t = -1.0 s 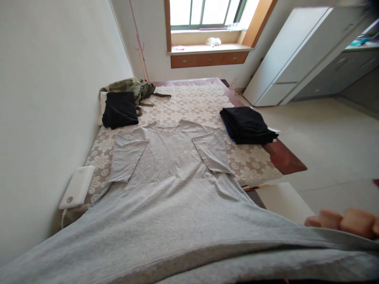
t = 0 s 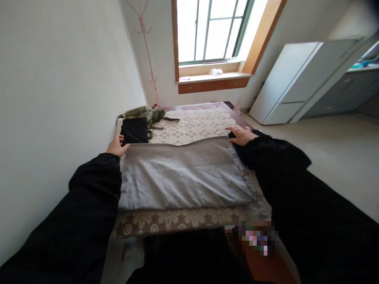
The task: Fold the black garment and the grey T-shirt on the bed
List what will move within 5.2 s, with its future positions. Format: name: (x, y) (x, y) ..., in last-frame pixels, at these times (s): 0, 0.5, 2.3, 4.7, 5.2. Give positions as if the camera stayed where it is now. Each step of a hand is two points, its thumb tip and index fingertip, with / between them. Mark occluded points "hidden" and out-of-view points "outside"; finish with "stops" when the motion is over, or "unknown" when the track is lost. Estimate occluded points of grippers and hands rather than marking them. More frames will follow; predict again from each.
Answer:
grey T-shirt: (181, 174) (180, 177) (179, 184) stops
left hand: (131, 143)/(124, 140) (119, 202)/(115, 197) (117, 214)/(107, 214) unknown

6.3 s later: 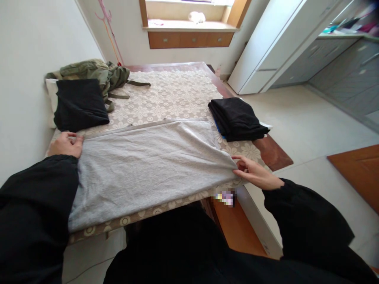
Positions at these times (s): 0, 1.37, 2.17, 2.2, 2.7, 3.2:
left hand: (83, 137)/(76, 137) (61, 223)/(54, 210) (108, 182)/(99, 168) (110, 181)/(103, 166) (146, 138)/(142, 127) (100, 142)/(94, 133)
right hand: (233, 170)/(230, 162) (207, 119)/(204, 115) (197, 139)/(198, 128) (194, 140)/(195, 129) (151, 133)/(151, 123) (191, 124)/(191, 116)

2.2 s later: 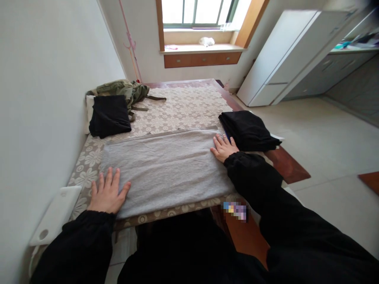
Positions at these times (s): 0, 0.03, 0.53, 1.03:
left hand: (128, 181)/(121, 168) (130, 181)/(124, 167) (162, 144)/(159, 134) (124, 146)/(118, 138)
right hand: (209, 147)/(209, 137) (206, 148)/(207, 138) (167, 140)/(167, 131) (203, 133)/(203, 125)

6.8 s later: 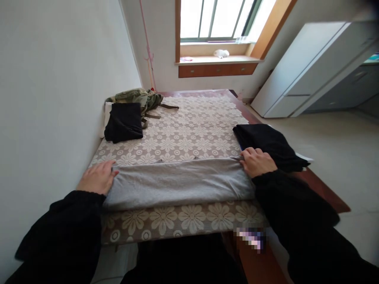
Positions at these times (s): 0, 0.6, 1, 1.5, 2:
left hand: (118, 170)/(117, 164) (179, 185)/(178, 168) (178, 183)/(178, 167) (149, 181)/(146, 165) (127, 181)/(120, 169)
right hand: (242, 160)/(242, 157) (182, 181)/(178, 166) (182, 180)/(180, 165) (210, 174)/(208, 158) (228, 170)/(228, 155)

